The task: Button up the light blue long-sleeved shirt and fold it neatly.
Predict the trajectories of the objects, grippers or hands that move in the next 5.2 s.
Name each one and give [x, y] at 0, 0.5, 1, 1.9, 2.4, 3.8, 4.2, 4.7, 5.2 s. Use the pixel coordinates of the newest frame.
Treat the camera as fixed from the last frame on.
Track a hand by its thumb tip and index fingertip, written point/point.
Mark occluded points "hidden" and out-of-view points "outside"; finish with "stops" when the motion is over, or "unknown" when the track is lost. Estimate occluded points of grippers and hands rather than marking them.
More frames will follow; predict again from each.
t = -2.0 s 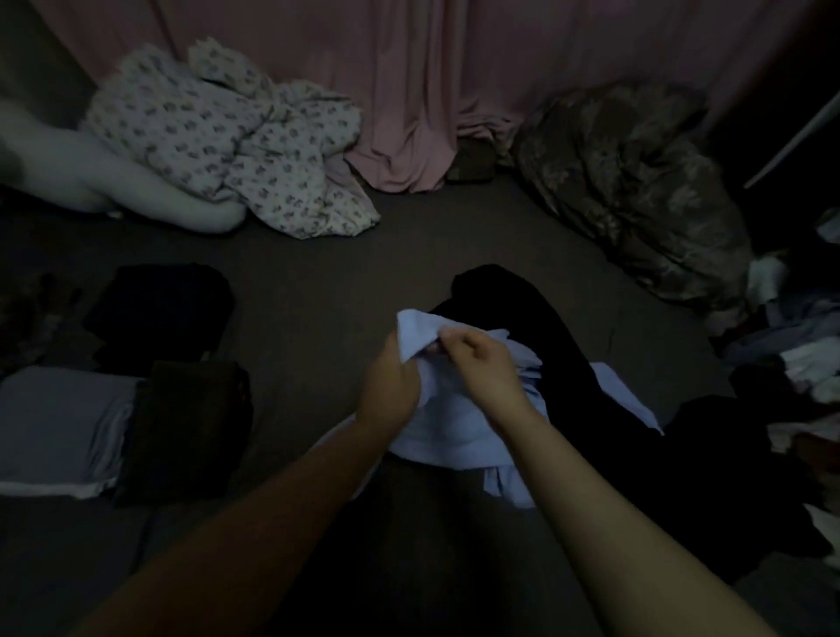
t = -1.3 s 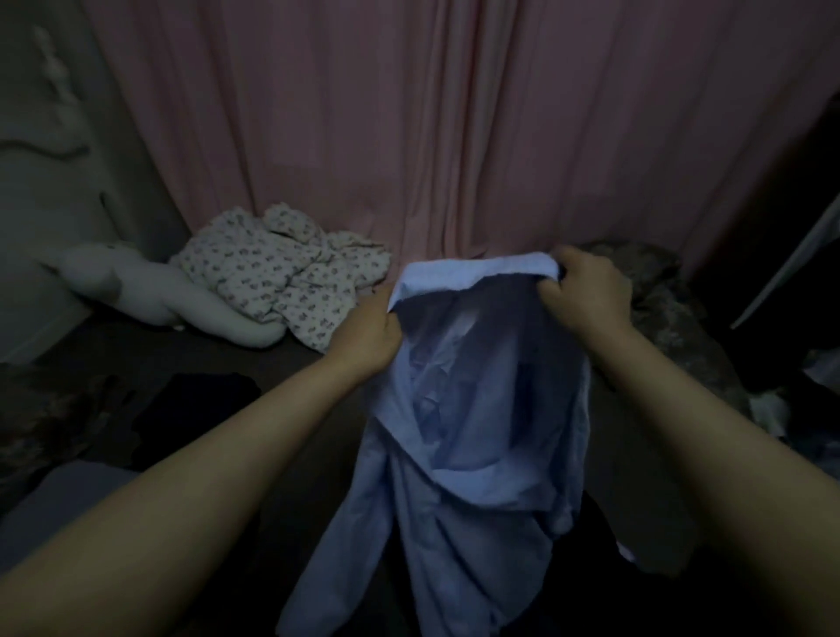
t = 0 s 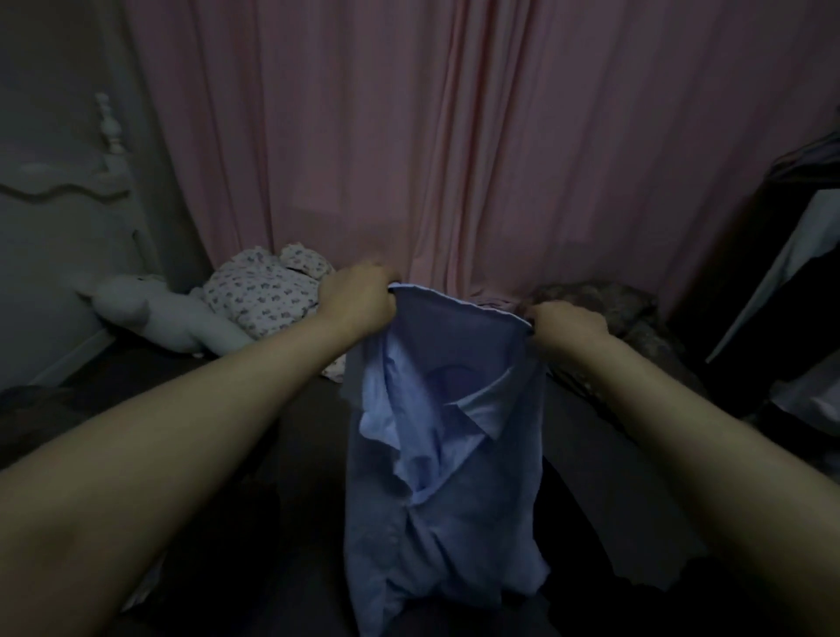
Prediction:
light blue long-sleeved shirt: [446, 466] [427, 453] [384, 470] [395, 470] [391, 477] [379, 519] [380, 543] [382, 577] [385, 613]
left hand: [381, 286]/[396, 273] [351, 253]/[355, 281] [365, 240]/[363, 256] [340, 305]/[327, 302] [333, 322]/[322, 318] [350, 552]/[342, 533] unknown
right hand: [529, 338]/[522, 322] [506, 307]/[500, 320] [508, 329]/[525, 330] [478, 291]/[484, 283] [483, 333]/[503, 350] [412, 519]/[417, 509] unknown

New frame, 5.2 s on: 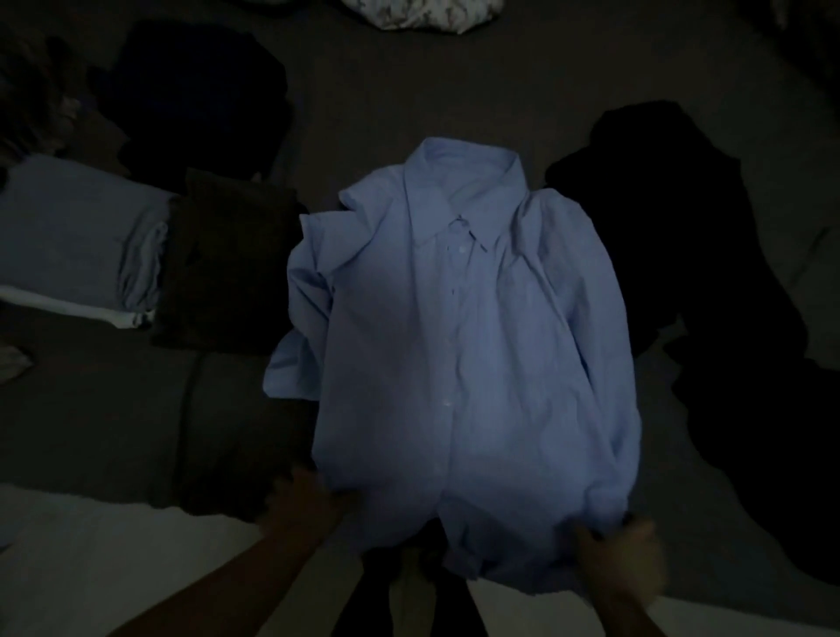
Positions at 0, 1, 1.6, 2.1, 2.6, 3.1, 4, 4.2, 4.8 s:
light blue long-sleeved shirt: [459, 361] [455, 352] [457, 336] [458, 328] [458, 320] [452, 282] [457, 313] [460, 323] [462, 328]
left hand: [360, 480]/[321, 472] [447, 359]/[432, 349] [450, 291]/[442, 285] [447, 284]/[448, 292] [456, 283]/[456, 289] [449, 276]/[460, 287] [450, 295]/[452, 303] [450, 292]/[456, 302] [457, 285]/[454, 310]
right hand: [570, 534]/[612, 537] [470, 339]/[462, 330] [464, 292]/[455, 286] [462, 296]/[455, 299] [459, 300]/[453, 296] [448, 295]/[450, 270] [461, 296]/[454, 297] stops

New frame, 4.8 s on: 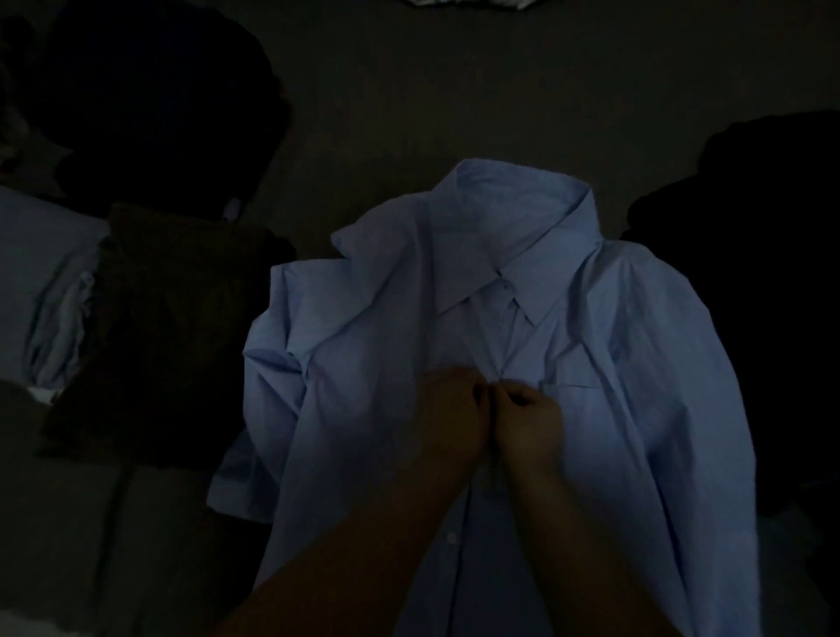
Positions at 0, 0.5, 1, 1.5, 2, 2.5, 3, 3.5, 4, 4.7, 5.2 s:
light blue long-sleeved shirt: [488, 440] [490, 436] [491, 433] [488, 435] [486, 429] [483, 418] stops
left hand: [486, 382]/[479, 410] [490, 377]/[483, 387] [507, 419]/[498, 413] [494, 392]/[489, 398] [499, 324]/[489, 316] [464, 320]/[471, 346] [496, 301]/[495, 306] [502, 316]/[507, 316] [507, 314]/[506, 324] [503, 316]/[497, 319] [501, 316]/[503, 318]
right hand: [495, 387]/[485, 394] [496, 389]/[490, 388] [493, 386]/[494, 394] [497, 394]/[497, 395] [507, 357]/[481, 337] [510, 317]/[508, 342] [511, 304]/[503, 324] [509, 304]/[498, 310] [513, 309]/[504, 307] [515, 311]/[505, 330] [523, 316]/[514, 340]

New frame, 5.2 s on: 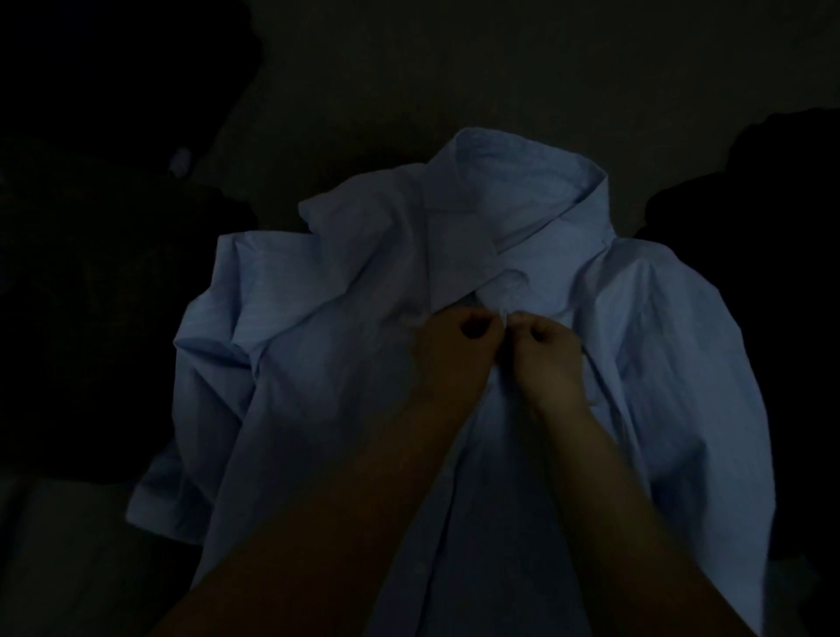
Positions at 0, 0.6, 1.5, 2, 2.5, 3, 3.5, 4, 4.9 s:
light blue long-sleeved shirt: [470, 433] [469, 436] [473, 427] [471, 426] [470, 423] [477, 422] [481, 420] [478, 419] [475, 417]
left hand: [495, 317]/[496, 318] [487, 316]/[494, 326] [506, 267]/[488, 269] [477, 269]/[481, 305] [464, 281]/[474, 288] [518, 238]/[512, 240] [520, 247]/[522, 247] [515, 262]/[516, 253] [512, 258]/[506, 265]
right hand: [519, 318]/[506, 344] [517, 323]/[507, 332] [539, 277]/[521, 263] [510, 279]/[509, 270] [491, 269]/[487, 263] [536, 248]/[533, 246] [536, 246]/[535, 243] [532, 266]/[527, 259] [539, 258]/[524, 277]

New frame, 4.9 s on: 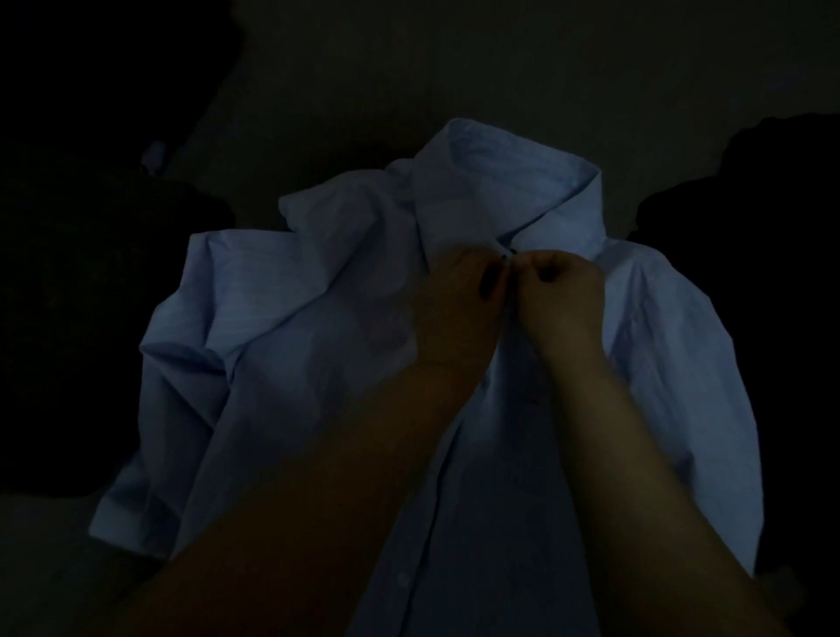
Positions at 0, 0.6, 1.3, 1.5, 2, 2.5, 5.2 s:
light blue long-sleeved shirt: [459, 427] [456, 430] [449, 446] [443, 460] [435, 522] [451, 539] hidden
left hand: [499, 262]/[493, 270] [460, 264]/[463, 273] [310, 298]/[258, 250] [402, 334]/[386, 262] [564, 523]/[526, 432] outside/[572, 563] unknown
right hand: [527, 263]/[511, 283] [515, 286]/[518, 274] [527, 216]/[597, 189] [646, 217]/[676, 193] [703, 476]/[699, 471] outside [839, 515]/[837, 497]

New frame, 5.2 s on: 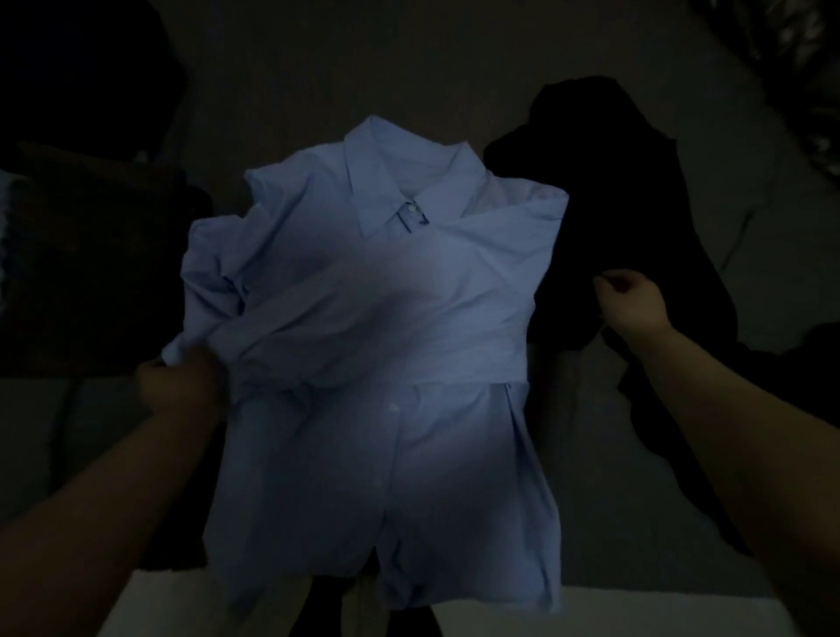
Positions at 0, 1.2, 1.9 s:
right hand: [593, 278]/[601, 277] [593, 208]/[633, 200] [580, 432]/[575, 439]

